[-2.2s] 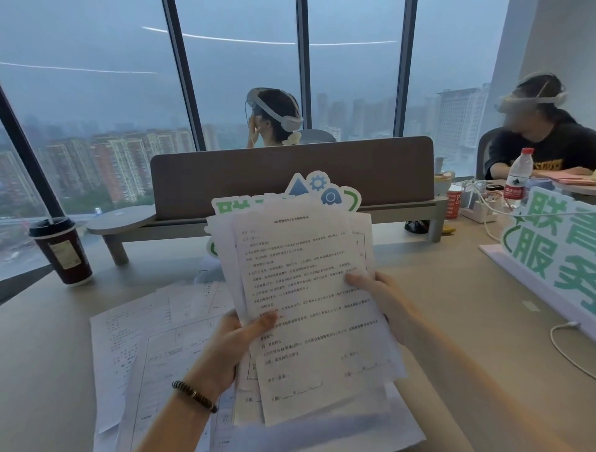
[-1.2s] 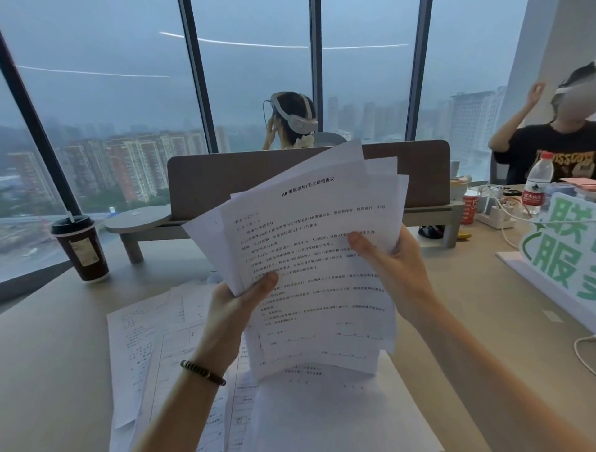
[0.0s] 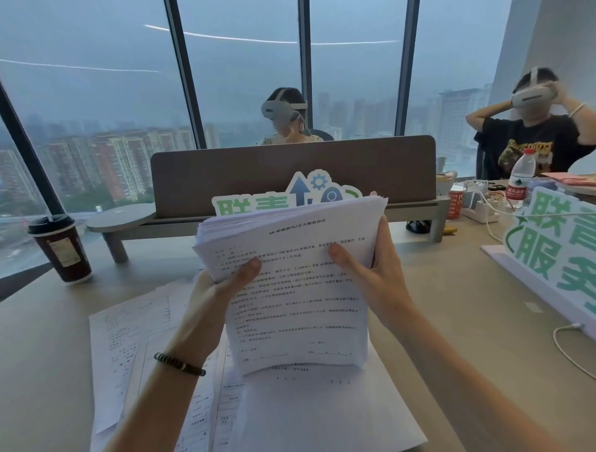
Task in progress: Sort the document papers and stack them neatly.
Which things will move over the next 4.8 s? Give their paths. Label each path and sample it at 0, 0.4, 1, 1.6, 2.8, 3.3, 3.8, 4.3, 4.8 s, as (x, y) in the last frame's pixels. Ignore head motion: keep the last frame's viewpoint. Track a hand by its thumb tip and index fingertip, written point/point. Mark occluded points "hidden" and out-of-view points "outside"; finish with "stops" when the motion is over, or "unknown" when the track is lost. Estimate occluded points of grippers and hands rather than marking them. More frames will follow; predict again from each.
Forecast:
thick stack of printed documents: (296, 284) (295, 283) (288, 279) (267, 322) (270, 350) (272, 350) (274, 347) (264, 341) (269, 348)
bunch of sparsely printed contract sheets: (321, 405) (321, 405) (321, 405) (321, 405) (364, 365) (378, 374) (376, 380) (375, 384) (370, 380)
left hand: (260, 268)/(263, 253) (271, 283)/(266, 273) (271, 299)/(269, 293) (237, 321)/(242, 321) (242, 344)/(243, 343) (245, 344)/(246, 344) (246, 341)/(248, 340) (235, 338)/(239, 335) (244, 343)/(243, 342)
right hand: (329, 244)/(362, 200) (333, 270)/(342, 264) (334, 297)/(336, 293) (331, 300)/(338, 318) (366, 320)/(366, 323) (371, 326)/(380, 322) (370, 350)/(370, 327) (367, 329)/(363, 322) (350, 264)/(356, 269)

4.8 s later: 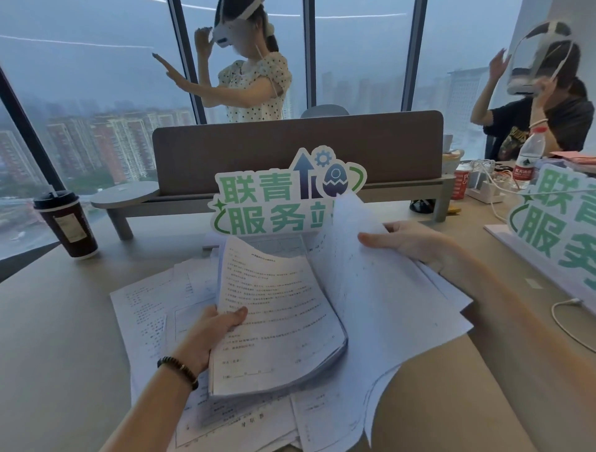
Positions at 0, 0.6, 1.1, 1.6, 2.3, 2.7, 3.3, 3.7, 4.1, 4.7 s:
thick stack of printed documents: (273, 319) (225, 301) (302, 299) (305, 237) (300, 254) (301, 255) (301, 253) (274, 308) (272, 323) (254, 319)
bunch of sparsely printed contract sheets: (377, 308) (308, 272) (311, 295) (314, 233) (304, 246) (300, 243) (304, 248) (278, 305) (276, 322) (257, 315)
bunch of table form sheets: hidden (365, 387) (365, 387) (365, 387) (365, 387) (365, 387) (365, 387) (365, 387) (384, 355) (354, 293)
left hand: (249, 314)/(247, 313) (238, 280)/(248, 294) (266, 279)/(271, 278) (259, 251)/(268, 253) (281, 282)/(279, 273) (276, 276)/(274, 265) (274, 267)/(276, 262) (244, 292)/(250, 300) (244, 308)/(247, 316) (225, 304)/(229, 312)
right hand: (353, 236)/(359, 242) (343, 247)/(345, 237) (342, 279)/(342, 273) (349, 244)/(361, 236) (346, 256)/(355, 236) (346, 190)/(350, 146) (346, 244)/(346, 230) (354, 279)/(370, 283) (370, 321)/(379, 292) (375, 282)/(376, 276)

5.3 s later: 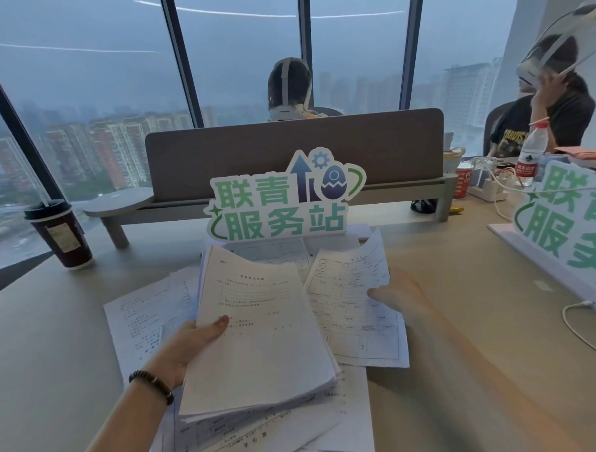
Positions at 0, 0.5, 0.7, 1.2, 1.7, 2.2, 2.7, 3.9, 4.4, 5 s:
thick stack of printed documents: (258, 334) (250, 332) (255, 337) (265, 337) (275, 342) (274, 326) (273, 328) (247, 347) (289, 328) (297, 301)
bunch of sparsely printed contract sheets: (258, 334) (250, 332) (255, 337) (265, 337) (275, 342) (274, 326) (273, 328) (247, 347) hidden hidden
bunch of table form sheets: (357, 303) (355, 304) (358, 300) (350, 243) (325, 217) (281, 166) (261, 164) (331, 303) (313, 316) (300, 300)
left hand: (230, 319)/(232, 325) (221, 315)/(226, 319) (226, 318)/(230, 324) (237, 320)/(240, 327) (244, 317)/(243, 325) (240, 311)/(244, 318) (240, 309)/(245, 316) (232, 294)/(241, 304) (248, 296)/(253, 301) (259, 297)/(265, 288)
right hand: (373, 292)/(369, 286) (372, 291)/(373, 285) (361, 294)/(367, 285) (341, 221)/(352, 207) (331, 181)/(339, 166) (341, 160)/(332, 171) (334, 163)/(315, 174) (357, 299)/(357, 292) (340, 289)/(339, 289) (337, 291)/(336, 264)

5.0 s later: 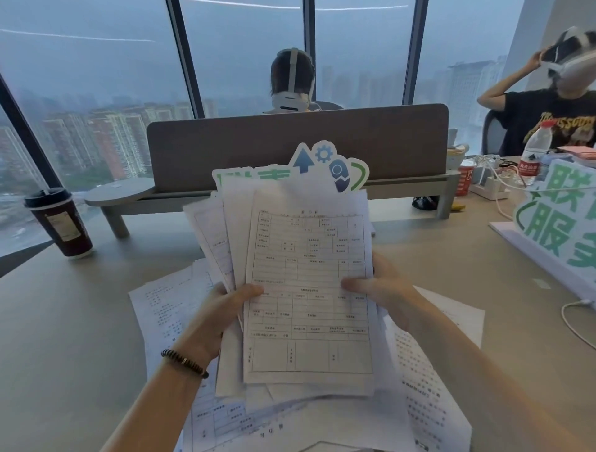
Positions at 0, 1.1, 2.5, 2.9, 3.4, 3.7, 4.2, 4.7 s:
thick stack of printed documents: (298, 294) (294, 258) (301, 257) (302, 257) (304, 256) (309, 251) (288, 253) (263, 320)
bunch of table form sheets: (307, 289) (297, 263) (301, 262) (302, 260) (304, 259) (309, 251) (288, 253) (263, 320)
bunch of mixed text pages and forms: (419, 382) (419, 382) (419, 382) (419, 382) (419, 382) (419, 382) (419, 382) (408, 366)
left hand: (261, 288)/(267, 280) (258, 249)/(259, 242) (277, 273)/(273, 257) (266, 268)/(273, 246) (261, 246)/(273, 239) (268, 244)/(279, 244) (267, 270)/(264, 271) (233, 312)/(234, 320)
right hand: (339, 285)/(338, 258) (337, 223)/(338, 208) (337, 245)/(358, 228) (348, 194)/(404, 138) (352, 185)/(382, 139) (336, 223)/(343, 217) (316, 274)/(330, 260) (349, 313)/(374, 298)

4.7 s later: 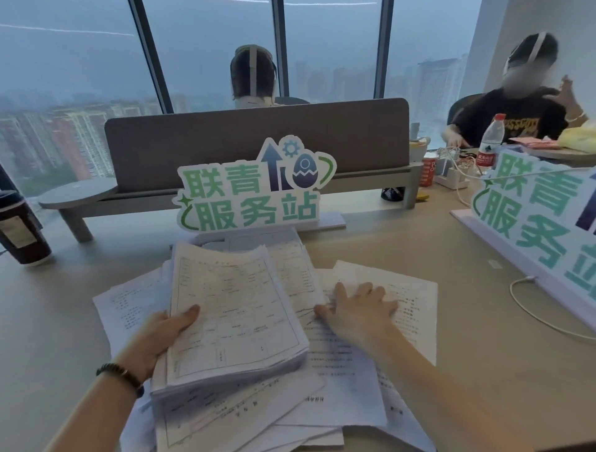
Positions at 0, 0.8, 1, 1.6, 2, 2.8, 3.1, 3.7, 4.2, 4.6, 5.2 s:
thick stack of printed documents: (235, 315) (248, 302) (241, 315) (254, 310) (254, 311) (255, 313) (256, 312) (239, 306) (211, 293) (218, 292) (274, 294)
bunch of table form sheets: (235, 315) (248, 302) (241, 315) (254, 310) (254, 311) (255, 313) (256, 312) (239, 306) hidden hidden hidden
bunch of mixed text pages and forms: (363, 345) (355, 337) (351, 336) (347, 338) (340, 327) (347, 314) (351, 312) (327, 255) (294, 293) (291, 297) (279, 306)
left hand: (203, 309)/(205, 318) (216, 298)/(216, 304) (207, 307)/(207, 315) (223, 303)/(223, 310) (221, 302)/(223, 309) (222, 304)/(223, 310) (224, 305)/(223, 311) (224, 296)/(221, 306) (222, 260)/(227, 279) (228, 270)/(238, 281) (234, 280)/(242, 272)
right hand: (318, 303)/(343, 286) (346, 293)/(369, 277) (344, 290)/(365, 271) (326, 277)/(339, 266) (315, 279)/(332, 284) (353, 286)/(356, 275) (346, 288)/(350, 284) (310, 167)/(301, 175) (339, 267)/(331, 246) (320, 251)/(316, 262) (308, 278)/(307, 269)

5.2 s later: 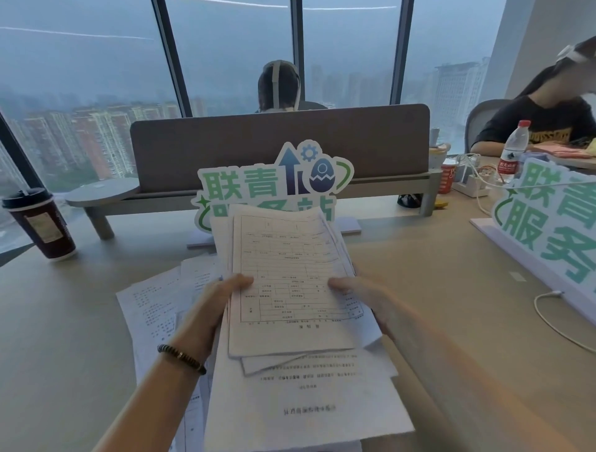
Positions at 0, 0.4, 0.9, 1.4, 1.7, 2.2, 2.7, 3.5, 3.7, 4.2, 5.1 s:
thick stack of printed documents: (291, 298) (288, 259) (276, 205) (280, 227) (281, 244) (284, 248) (287, 245) (280, 242) (283, 246) (283, 245) (292, 241)
bunch of mixed text pages and forms: (300, 312) (290, 264) (271, 191) (276, 212) (281, 239) (284, 244) (287, 240) (280, 239) (283, 244) (283, 245) (292, 241)
left hand: (252, 282)/(259, 274) (255, 262)/(257, 245) (240, 239)/(241, 223) (248, 235)/(248, 228) (241, 230)/(245, 213) (257, 262)/(257, 248) (251, 248)/(253, 238) (259, 261)/(255, 249) (258, 260)/(257, 248) (250, 255)/(256, 241) (259, 245)/(260, 260)
right hand: (324, 283)/(323, 274) (328, 244)/(326, 231) (329, 218)/(327, 200) (325, 211)/(332, 196) (332, 183)/(333, 174) (325, 239)/(328, 226) (332, 235)/(338, 225) (314, 274)/(333, 257) (321, 245)/(347, 213) (325, 171)/(324, 137) (313, 224)/(330, 213)

